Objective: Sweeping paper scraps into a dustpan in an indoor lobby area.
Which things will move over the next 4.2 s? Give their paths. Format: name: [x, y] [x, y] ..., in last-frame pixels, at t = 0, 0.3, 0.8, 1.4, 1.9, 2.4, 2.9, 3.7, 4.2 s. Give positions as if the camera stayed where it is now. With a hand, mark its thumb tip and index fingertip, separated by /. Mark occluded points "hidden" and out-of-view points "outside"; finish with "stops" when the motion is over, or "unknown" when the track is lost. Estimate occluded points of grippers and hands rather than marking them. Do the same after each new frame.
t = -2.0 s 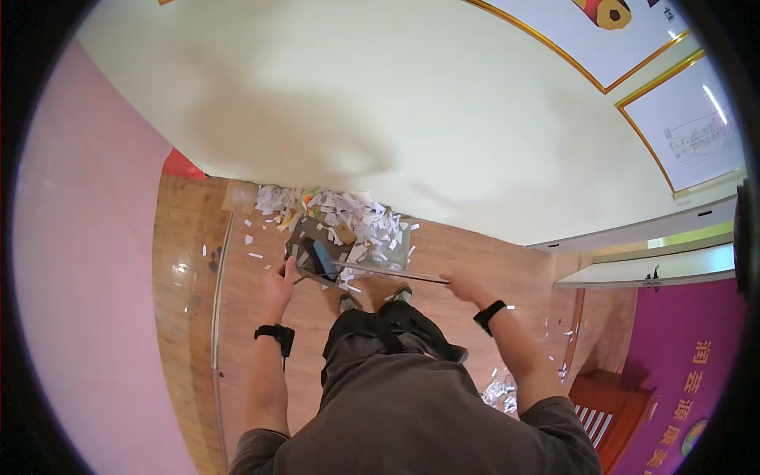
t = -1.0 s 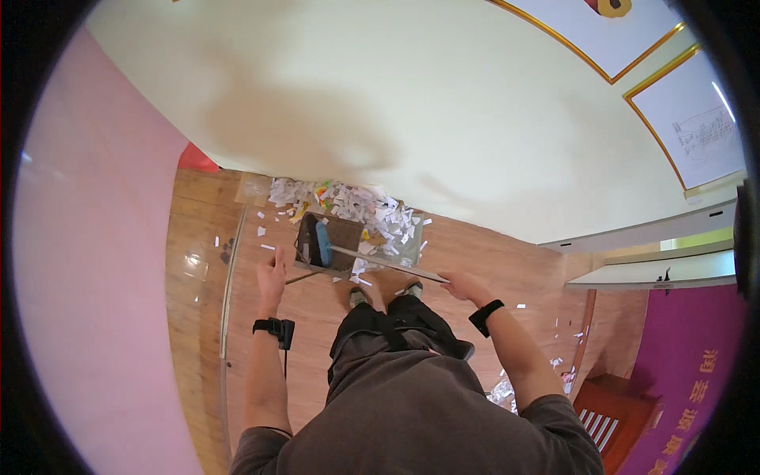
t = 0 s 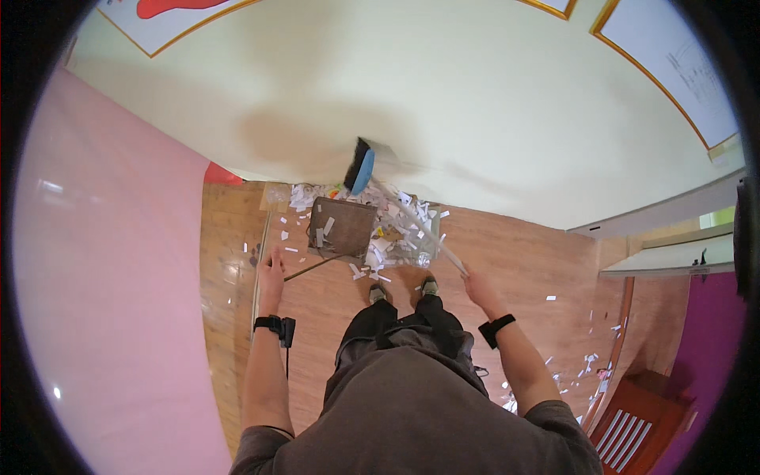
blue broom with long handle: [362, 170] [324, 239] [333, 196] [357, 156] [365, 243] [301, 305] [286, 387] [399, 464] [518, 386]
gray long-handled dustpan: [341, 229] [341, 244] [338, 244] [335, 234] [304, 319] [356, 426] [456, 412] [469, 396] [495, 353]
left hand: [275, 248]/[281, 268] [280, 248]/[282, 267] [279, 250]/[284, 270] [274, 258]/[281, 275] [310, 365]/[318, 366] [366, 411]/[375, 406] [453, 411]/[457, 402] [494, 349]/[483, 348] [492, 306]/[481, 306]
right hand: [465, 280]/[465, 270] [453, 293]/[450, 280] [463, 279]/[462, 265] [463, 268]/[464, 257] [475, 247]/[470, 242] [347, 241]/[340, 239] [282, 318]/[278, 317] [336, 444]/[333, 444] [457, 412]/[455, 410]

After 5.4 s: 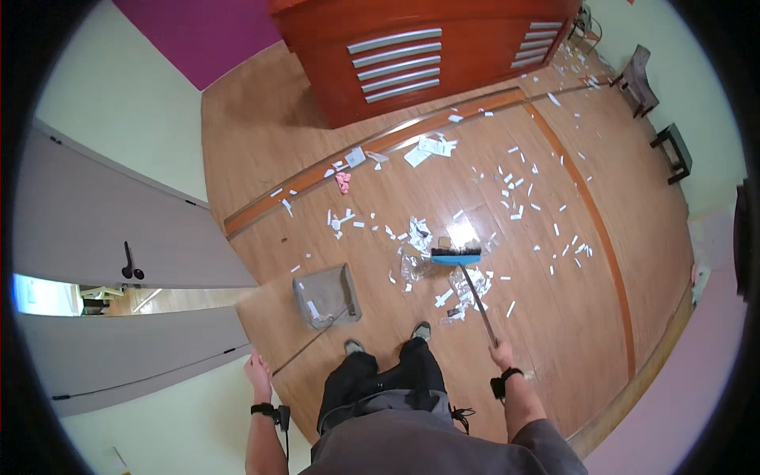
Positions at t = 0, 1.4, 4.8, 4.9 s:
blue broom with long handle: [456, 258] [338, 216] [370, 202] [375, 211]
gray long-handled dustpan: [327, 297] [254, 264] [236, 180] [238, 179]
left hand: [253, 350]/[261, 363] [223, 315]/[226, 325] [197, 192]/[195, 199] [197, 191]/[195, 198]
right hand: [490, 342]/[494, 339] [403, 223]/[404, 223] [375, 269]/[380, 270] [376, 284]/[381, 284]

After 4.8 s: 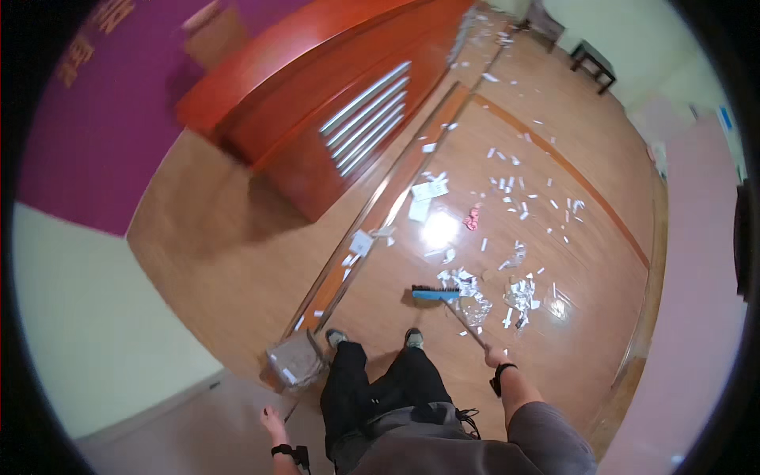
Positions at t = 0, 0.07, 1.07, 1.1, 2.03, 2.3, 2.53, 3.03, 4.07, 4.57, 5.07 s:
blue broom with long handle: [436, 293] [445, 298] [321, 275] [317, 273] [467, 247] [479, 265] [497, 305] [453, 347] [528, 328] [483, 408] [540, 285]
gray long-handled dustpan: [296, 360] [298, 358] [307, 333] [304, 333] [306, 330] [324, 295] [353, 273] [390, 304] [415, 313] [460, 264] [486, 214]
square white paper sheet: [361, 242] [361, 242] [361, 242] [361, 242] [427, 238] [446, 237] [453, 238] stops
large clear plastic wrapper: [474, 310] [474, 310] [474, 310] [474, 310] [474, 310] [474, 310] [474, 310] [474, 310] [512, 242] [515, 267] [515, 267]
left hand: [268, 401]/[273, 409] [268, 401]/[274, 408] [285, 399]/[294, 408] [289, 403]/[297, 412] [263, 366]/[268, 374] [286, 313]/[285, 324] [306, 293]/[303, 305] [292, 312]/[291, 330] [340, 303]/[341, 319] [416, 197]/[411, 210] [442, 176]/[435, 185]
right hand: [487, 351]/[486, 346] [491, 359]/[491, 355] [402, 286]/[402, 284] [394, 282]/[396, 281] [495, 316]/[494, 315] [492, 360]/[491, 356] [488, 398]/[492, 393] [475, 379]/[473, 376] [504, 383]/[499, 386] [443, 380]/[443, 384] [510, 304]/[509, 307]

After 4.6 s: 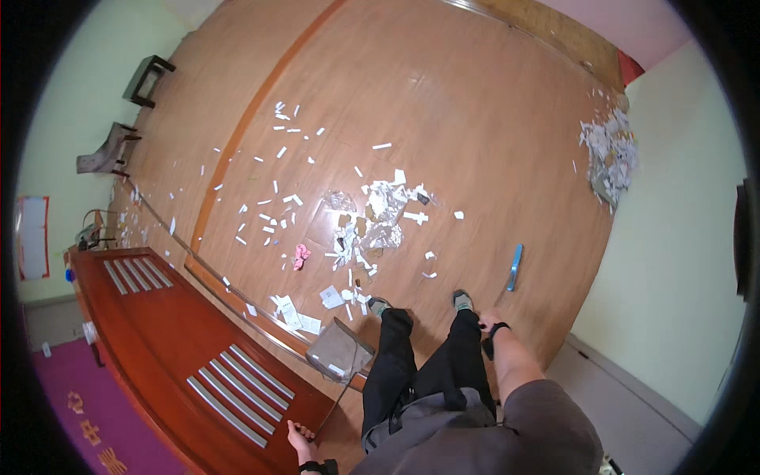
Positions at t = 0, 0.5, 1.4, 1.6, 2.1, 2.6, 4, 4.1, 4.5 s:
blue broom with long handle: [515, 267] [357, 238] [451, 223] [449, 192] [384, 158] [369, 132] [371, 199] [405, 221] [457, 254]
gray long-handled dustpan: [340, 351] [284, 338] [350, 333] [384, 305] [411, 326] [427, 279] [402, 258] [397, 279] [400, 329]
small clear plastic bag: [386, 199] [370, 196] [318, 165] [335, 152] stops
left hand: [286, 425]/[297, 431] [263, 404]/[273, 411] [330, 445]/[341, 451] [358, 422]/[369, 428] [419, 347]/[425, 349] [446, 282]/[447, 290] [424, 301]/[433, 304] [423, 322]/[433, 325] [429, 350]/[439, 354]
right hand: [472, 324]/[477, 322] [380, 289]/[383, 292] [437, 265]/[441, 261] [436, 241]/[440, 240] [474, 170]/[476, 172] [448, 125]/[452, 127] [484, 148]/[472, 145] [492, 147]/[479, 146] [460, 185]/[461, 182]

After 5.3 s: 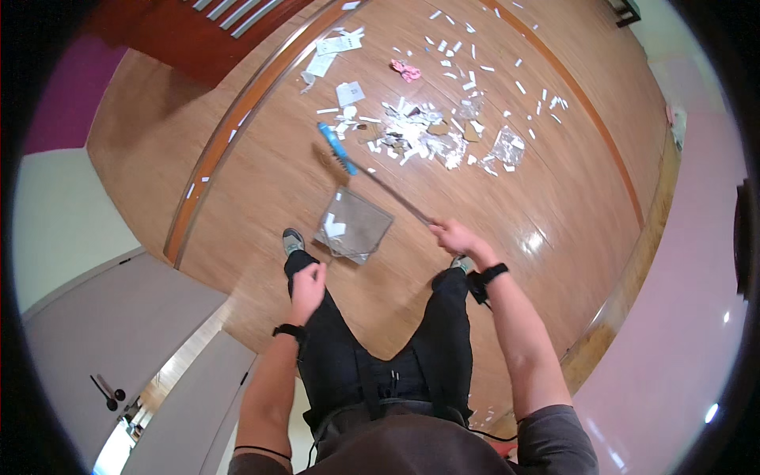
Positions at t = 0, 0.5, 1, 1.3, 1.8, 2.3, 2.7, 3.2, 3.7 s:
blue broom with long handle: [337, 148] [376, 138] [541, 134] [564, 152] [485, 130] [475, 103] [511, 79] [385, 121] [399, 24]
gray long-handled dustpan: [353, 226] [358, 234] [358, 203] [393, 146] [438, 140] [409, 133] [371, 133] [360, 119] [322, 132]
crumpled pink scrap: [406, 70] [406, 70] [406, 70] [406, 70] [406, 70] [406, 70] [406, 70] [372, 43] [342, 43]
large clear plastic wrapper: [446, 148] [446, 148] [446, 148] [446, 148] [440, 145] [392, 135] [363, 150] [359, 145] [335, 149]
left hand: [326, 265]/[323, 273] [348, 276]/[345, 281] [378, 230]/[372, 233] [396, 167]/[385, 175] [447, 112]/[432, 116] [385, 138]/[376, 150] [359, 141]/[353, 151] [356, 123]/[351, 135] [332, 147]/[332, 158]
right hand: [434, 229]/[431, 228] [437, 213]/[434, 217] [551, 287]/[549, 278] [577, 230]/[571, 240] [488, 222]/[488, 223] [545, 230]/[543, 225] [525, 145]/[526, 146] [461, 227]/[462, 212] [493, 94]/[495, 89]

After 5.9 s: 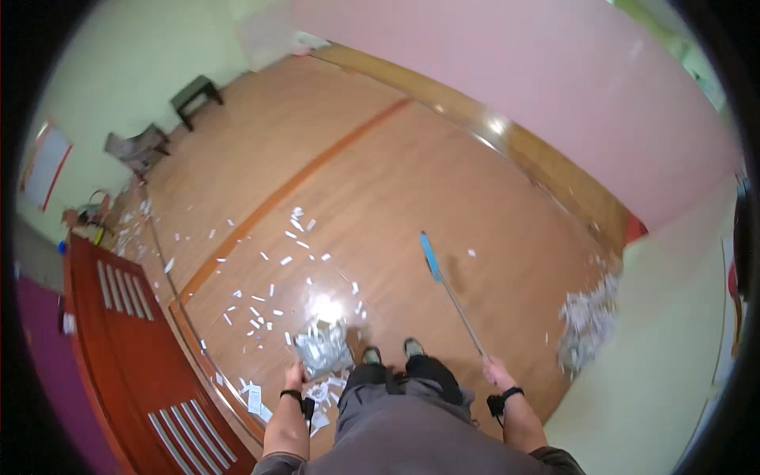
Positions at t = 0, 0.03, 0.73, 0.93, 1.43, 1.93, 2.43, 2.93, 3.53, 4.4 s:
blue broom with long handle: [431, 258] [434, 257] [527, 382] [536, 407] [588, 360] [629, 326] [655, 295] [647, 287] [644, 272] [656, 273]
gray long-handled dustpan: [324, 353] [324, 348] [407, 314] [456, 318] [558, 301] [629, 292] [661, 292] [654, 285] [657, 275] [654, 261]
large clear plastic wrapper: [323, 347] [323, 343] [411, 309] [461, 313] [561, 296] [631, 295] [665, 287] [656, 280] hidden hidden
left hand: [299, 362]/[300, 370] [303, 357]/[302, 366] [376, 286]/[373, 294] [430, 264]/[423, 271] [552, 247]/[545, 255] [642, 272]/[634, 270] [669, 273]/[662, 268] [658, 270]/[652, 266] [661, 255]/[654, 251] [652, 240]/[646, 236]
right hand: [484, 360]/[483, 364] [485, 363]/[484, 368] [481, 456]/[474, 463] [495, 461]/[486, 468] [551, 439]/[544, 444] [605, 409]/[601, 412] [625, 382]/[626, 384] [629, 345]/[626, 351] [634, 330]/[632, 336] [648, 332]/[647, 337]

